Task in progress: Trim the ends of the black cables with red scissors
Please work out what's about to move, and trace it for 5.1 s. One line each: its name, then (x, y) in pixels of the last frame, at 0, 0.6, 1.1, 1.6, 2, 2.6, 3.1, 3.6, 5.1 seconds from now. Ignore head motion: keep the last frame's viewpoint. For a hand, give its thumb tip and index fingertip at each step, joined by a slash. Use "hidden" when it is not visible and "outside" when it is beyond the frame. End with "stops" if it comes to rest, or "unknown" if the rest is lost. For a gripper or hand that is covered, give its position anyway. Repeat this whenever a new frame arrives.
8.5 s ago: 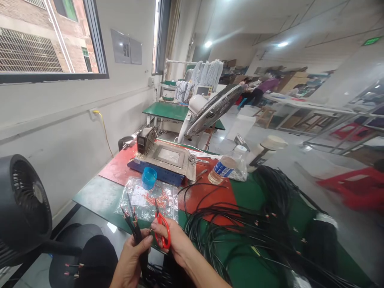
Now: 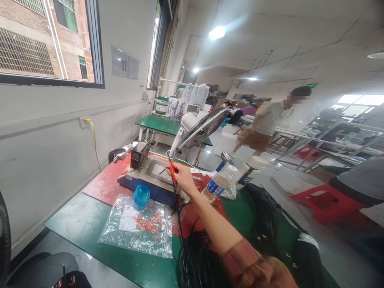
red scissors: (173, 170) (156, 202) outside outside outside (205, 286) (243, 262) outside outside
bunch of black cables with stripped ends: hidden hidden (105, 280) (107, 287) (106, 286) (107, 279) (110, 280) (115, 287) (110, 286)
single black cable: (179, 216) (146, 244) (142, 274) outside outside hidden hidden hidden hidden
right hand: (167, 169)/(165, 170) (152, 196)/(152, 203) outside/(143, 281) outside outside unknown

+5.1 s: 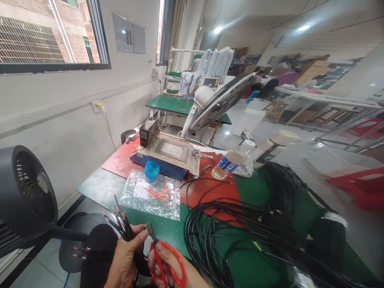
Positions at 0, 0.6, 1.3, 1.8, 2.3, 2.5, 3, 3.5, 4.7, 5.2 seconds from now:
red scissors: (163, 258) (171, 251) (167, 258) (168, 259) (169, 258) (170, 260) (169, 262) (168, 261) (172, 238) (170, 241)
bunch of black cables with stripped ends: (127, 232) (129, 235) (129, 233) (130, 233) (130, 234) (131, 235) (133, 236) (132, 233) (140, 238) (140, 239)
left hand: (148, 229)/(145, 226) (147, 230)/(148, 228) (147, 229)/(149, 230) (148, 230)/(149, 234) (147, 231)/(147, 232) (149, 231)/(148, 230) (150, 232)/(149, 230) (150, 229)/(147, 228) (158, 237)/(157, 248) (156, 235)/(156, 242)
right hand: (158, 240)/(150, 266) (157, 242)/(159, 255) (153, 256)/(154, 270) (153, 255)/(156, 271) (155, 254)/(157, 272) (156, 254)/(158, 274) (158, 255)/(156, 274) (154, 255)/(155, 274) (159, 234)/(157, 239) (162, 236)/(159, 240)

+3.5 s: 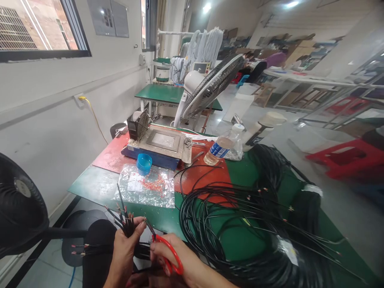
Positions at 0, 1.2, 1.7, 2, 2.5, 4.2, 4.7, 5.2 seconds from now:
red scissors: (163, 248) (166, 226) (165, 229) (165, 229) (167, 227) hidden (162, 229) (165, 223)
bunch of black cables with stripped ends: (128, 227) (135, 230) (135, 232) (137, 232) (136, 232) hidden hidden (125, 223)
left hand: (145, 221)/(143, 220) (153, 228)/(153, 237) (151, 226)/(152, 232) (151, 228)/(152, 231) (151, 224)/(152, 233) unknown
right hand: (149, 245)/(152, 261) (153, 225)/(153, 229) (157, 226)/(155, 229) (156, 226)/(155, 229) (153, 226)/(155, 229) unknown

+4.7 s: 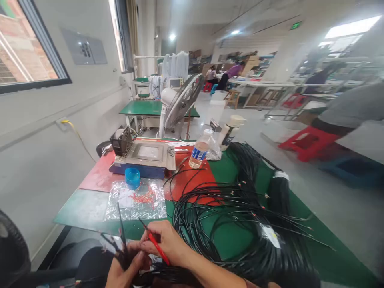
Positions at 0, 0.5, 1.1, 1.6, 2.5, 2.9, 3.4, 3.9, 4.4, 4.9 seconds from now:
red scissors: (154, 242) (157, 234) (157, 243) (157, 235) (152, 223) (155, 234) (159, 227) (150, 233) (152, 227) (152, 230)
bunch of black cables with stripped ends: hidden (118, 244) (124, 235) (124, 229) (119, 237) (117, 242) (120, 242) (124, 243) stops
right hand: (140, 246)/(143, 247) (144, 234)/(151, 239) (147, 243)/(163, 244) (148, 236)/(163, 236) (139, 220)/(146, 231) (149, 234)/(154, 229) (147, 228)/(157, 235) (137, 236)/(148, 238) (141, 221)/(147, 232) (141, 225)/(148, 234)

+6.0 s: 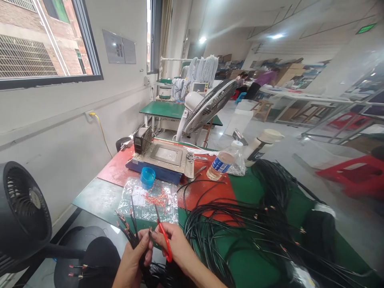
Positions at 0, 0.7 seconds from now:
red scissors: (164, 238) (149, 261)
left hand: (149, 231)/(153, 245) (144, 233)/(148, 231)
right hand: (151, 232)/(156, 240) (150, 259)/(142, 253)

